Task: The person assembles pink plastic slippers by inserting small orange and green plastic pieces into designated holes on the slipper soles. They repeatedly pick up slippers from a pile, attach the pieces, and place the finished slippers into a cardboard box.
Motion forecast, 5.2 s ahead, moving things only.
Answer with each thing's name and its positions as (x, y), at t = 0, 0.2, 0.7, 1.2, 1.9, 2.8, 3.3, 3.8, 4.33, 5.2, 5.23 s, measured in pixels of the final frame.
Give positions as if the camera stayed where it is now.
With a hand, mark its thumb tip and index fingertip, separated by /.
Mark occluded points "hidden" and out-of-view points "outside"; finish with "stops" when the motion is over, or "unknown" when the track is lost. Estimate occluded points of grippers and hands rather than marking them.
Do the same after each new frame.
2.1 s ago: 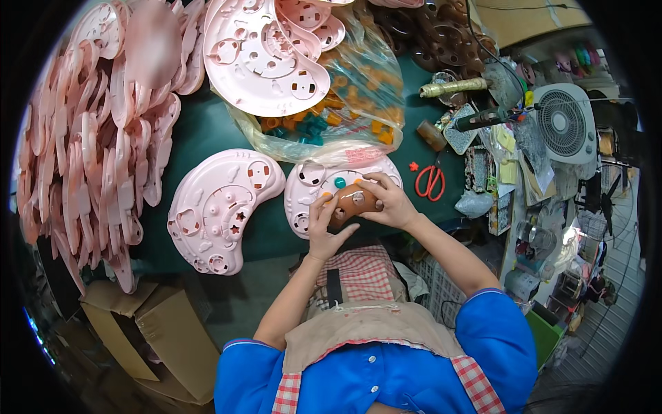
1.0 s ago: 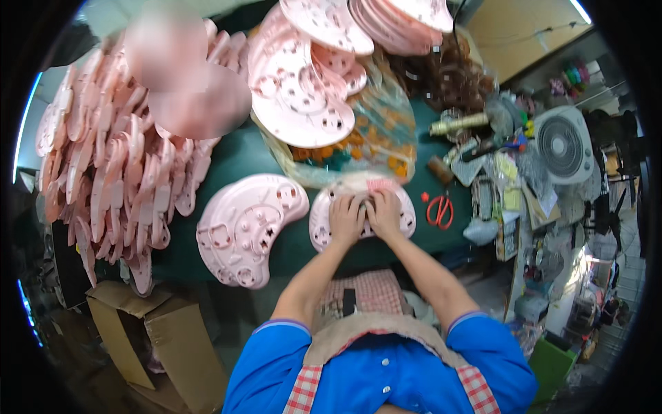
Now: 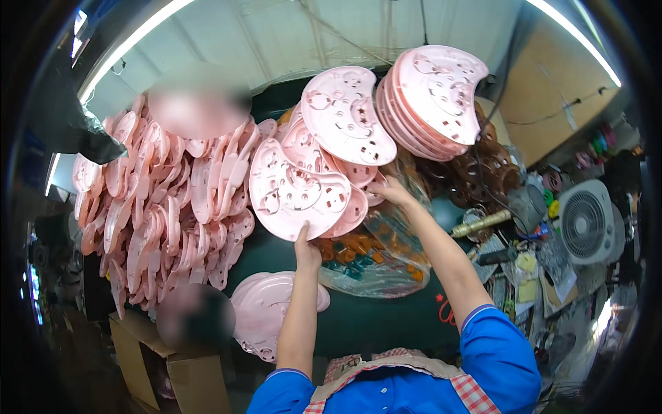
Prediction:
pink crescent plastic panel: (295, 194) (285, 180) (201, 130) (102, 150) (138, 201) stops
pink crescent plastic panel: (277, 314) (277, 314) (277, 314) (277, 314) (275, 305) (370, 316) stops
loose stack of pink panels: (336, 150) (328, 148) (262, 103) (134, 127) hidden hidden hidden hidden hidden hidden hidden
plastic bag of orange and green pieces: (372, 248) (372, 248) (372, 248) (372, 248) (344, 205) (361, 223) (355, 231) stops
small orange plastic piece: hidden hidden hidden hidden hidden (391, 295) (383, 318) (383, 318) (383, 318) hidden hidden
small orange plastic piece: hidden hidden hidden hidden hidden hidden (344, 269) (364, 323) (356, 325) hidden hidden
left hand: (302, 222)/(305, 214) (301, 213)/(301, 204) (201, 173)/(217, 159) (105, 163)/(112, 170) (283, 334)/(273, 311) (353, 298)/(357, 290) (348, 272)/(342, 264) (366, 327)/(363, 316) (360, 332)/(358, 318) (371, 340)/(358, 320) (370, 336)/(359, 318)
right hand: (367, 189)/(368, 179) (366, 191)/(363, 185) (331, 143)/(324, 136) (154, 114)/(162, 116) (391, 235)/(391, 238) (389, 301)/(395, 296) (380, 283)/(389, 276) (381, 317)/(375, 311) (469, 200)/(471, 184) (377, 334)/(382, 312) (379, 332)/(383, 311)

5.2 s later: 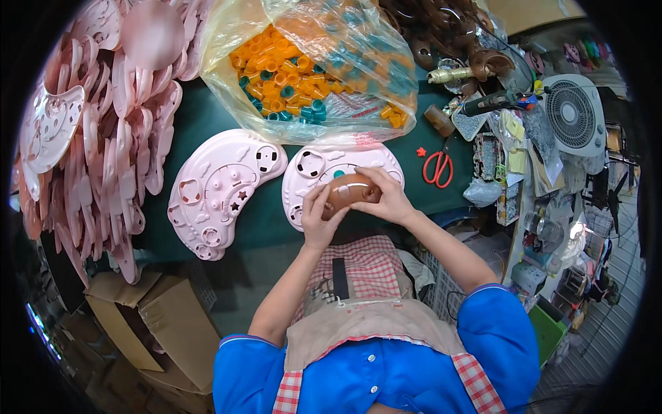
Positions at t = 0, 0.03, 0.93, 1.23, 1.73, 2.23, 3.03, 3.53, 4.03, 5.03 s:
pink crescent plastic panel: (341, 178) (341, 178) (341, 178) (333, 178) (277, 7) stops
pink crescent plastic panel: (217, 188) (217, 188) (217, 188) (217, 188) (297, 195) (333, 183) stops
brown translucent cover: (351, 194) (348, 190) (343, 166) (324, 197) hidden hidden hidden hidden hidden hidden
small green plastic piece: (339, 175) (339, 175) (317, 189) (309, 194) hidden hidden hidden hidden hidden hidden
small orange plastic piece: hidden hidden hidden hidden hidden hidden (303, 184) (322, 193) (319, 195) hidden
small orange plastic piece: hidden hidden hidden hidden hidden hidden hidden (360, 139) (351, 184) (350, 185)
left hand: (347, 211)/(328, 186) (346, 206)/(328, 183) (337, 166)/(330, 153) (278, 206)/(261, 198) (312, 225)/(310, 208) (295, 115)/(289, 106) (299, 180)/(298, 172) (328, 197)/(322, 188) (327, 197)/(321, 184) (334, 199)/(333, 180)
right hand: (355, 200)/(356, 170) (357, 198)/(358, 170) (352, 160)/(362, 151) (372, 181)/(373, 166) (309, 107)/(317, 100) (342, 136)/(335, 120) (339, 174)/(339, 159) (359, 144)/(358, 123) (348, 187)/(357, 181) (424, 53)/(434, 50)

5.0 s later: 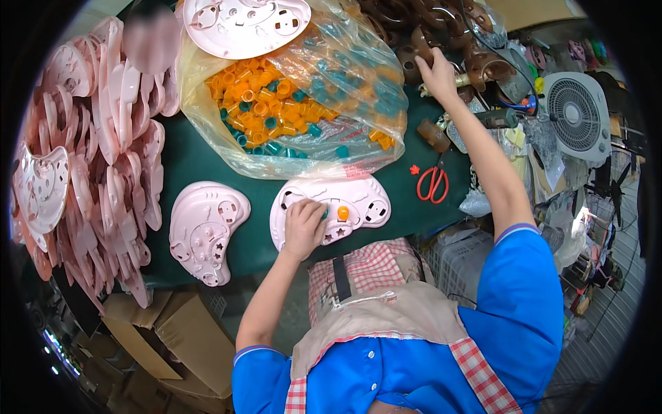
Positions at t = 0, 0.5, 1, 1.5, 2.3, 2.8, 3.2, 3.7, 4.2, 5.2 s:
pink crescent plastic panel: (205, 230) (205, 230) (205, 230) (205, 230) (263, 227) (332, 206) stops
brown translucent cover: (422, 47) (375, 219) (330, 212) (329, 195) hidden hidden hidden hidden hidden hidden
left hand: (328, 222)/(326, 204) (353, 243)/(354, 219) (326, 224)/(308, 211) (328, 200)/(322, 190) (279, 251)/(262, 238) (266, 142)/(265, 130) (273, 141)/(270, 128) (332, 219)/(323, 211) (337, 218)/(325, 200) (355, 243)/(331, 218)
right hand: (417, 59)/(428, 54) (374, 235)/(369, 196) (348, 218)/(344, 200) (332, 195)/(335, 186) (315, 129)/(320, 116) (327, 212)/(329, 201) (305, 130)/(311, 120) (353, 209)/(352, 198) (364, 187)/(365, 162) (374, 233)/(379, 224)

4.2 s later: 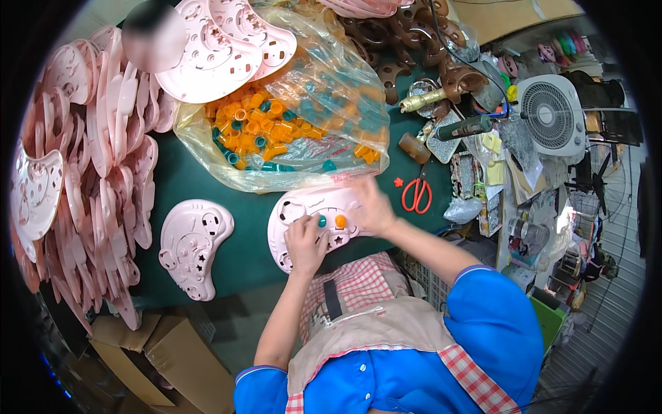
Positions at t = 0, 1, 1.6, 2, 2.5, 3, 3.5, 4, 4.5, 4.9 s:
pink crescent plastic panel: (321, 220) (321, 220) (321, 220) (326, 216) (196, 70) (200, 94) stops
pink crescent plastic panel: (191, 246) (191, 246) (191, 246) (191, 246) (192, 241) (310, 221) stops
brown translucent cover: hidden (344, 241) (319, 229) (329, 221) hidden hidden hidden hidden hidden hidden
small green plastic piece: hidden hidden hidden hidden hidden (340, 157) (311, 222) stops
small orange plastic piece: hidden hidden hidden hidden hidden hidden hidden (284, 207) (303, 235) hidden
small orange plastic piece: hidden hidden hidden hidden hidden hidden hidden (333, 205) (332, 220) (331, 224)
left hand: (326, 234)/(314, 217) (346, 256)/(322, 232) (320, 228)/(310, 219) (294, 222)/(279, 217) (213, 249)/(191, 243) (327, 239)/(323, 219) (280, 158)/(274, 145) (288, 211)/(281, 200) (308, 237)/(301, 229) (321, 229)/(315, 221)
right hand: (352, 202)/(352, 179) (364, 246)/(368, 236) (323, 218)/(325, 212) (350, 206)/(370, 191) (275, 149)/(272, 128) (330, 162)/(340, 153) (320, 157)/(319, 144) (337, 208)/(333, 197) (333, 214)/(339, 202) (444, 88)/(462, 90)

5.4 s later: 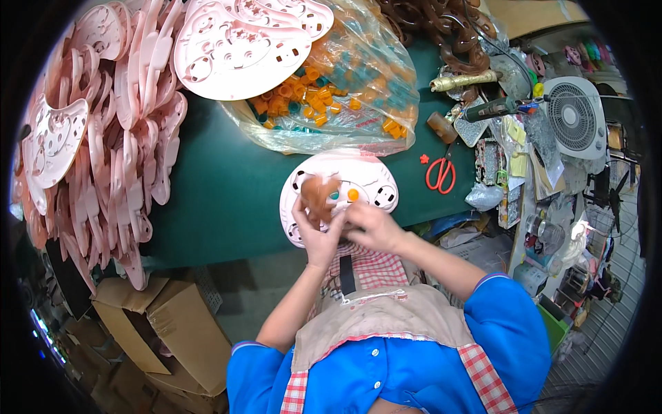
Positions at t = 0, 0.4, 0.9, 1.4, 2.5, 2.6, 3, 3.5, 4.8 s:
pink crescent plastic panel: (305, 14) (305, 14) (305, 14) (305, 14) (305, 14) (305, 14) outside outside hidden
pink crescent plastic panel: (238, 54) (238, 54) (238, 54) (238, 54) (238, 54) (235, 48) (228, 31) hidden hidden
pink crescent plastic panel: (337, 190) (337, 190) (337, 190) (337, 190) (243, 140) (207, 58) (210, 61) outside (112, 15)
plastic bag of orange and green pieces: (321, 91) (321, 91) (321, 91) (321, 91) (321, 91) (321, 91) (321, 91) (321, 91) (304, 39)
brown translucent cover: (319, 198) (344, 212) (330, 197) (335, 190) hidden hidden hidden hidden hidden
left hand: (340, 217)/(308, 191) (342, 224)/(325, 199) (334, 200)/(323, 189) (331, 188)/(328, 178) (220, 177)/(235, 163) (197, 155)/(221, 138) (235, 98)/(201, 107) (200, 19)/(156, 28) (246, 10)/(246, 4)
right hand: (347, 230)/(344, 210) (357, 224)/(351, 199) (336, 188)/(336, 182) (339, 181)/(340, 179) (307, 192)/(306, 164) (275, 133)/(271, 100) (299, 31)/(304, 24) outside (382, 12)/(376, 15)

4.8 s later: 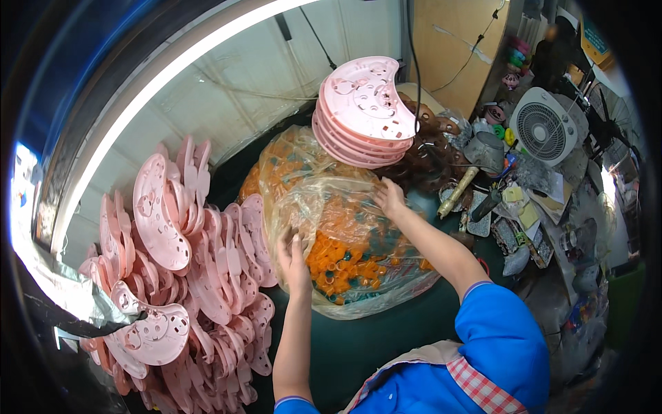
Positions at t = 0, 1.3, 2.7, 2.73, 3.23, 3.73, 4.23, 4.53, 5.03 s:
nested stack of pink panels: (365, 109) (283, 125) (131, 295) (131, 295) hidden hidden hidden hidden hidden
plastic bag of orange and green pieces: (336, 228) (330, 253) (330, 253) (330, 253) (330, 253) (330, 253) hidden hidden hidden
left hand: (296, 234)/(289, 223) (267, 168)/(266, 162) (216, 381)/(223, 371) (234, 392)/(242, 381) outside outside outside outside outside
right hand: (378, 178)/(374, 180) (350, 152)/(347, 136) (284, 247)/(280, 239) (297, 257)/(293, 249) (336, 390)/(338, 388) outside outside outside outside

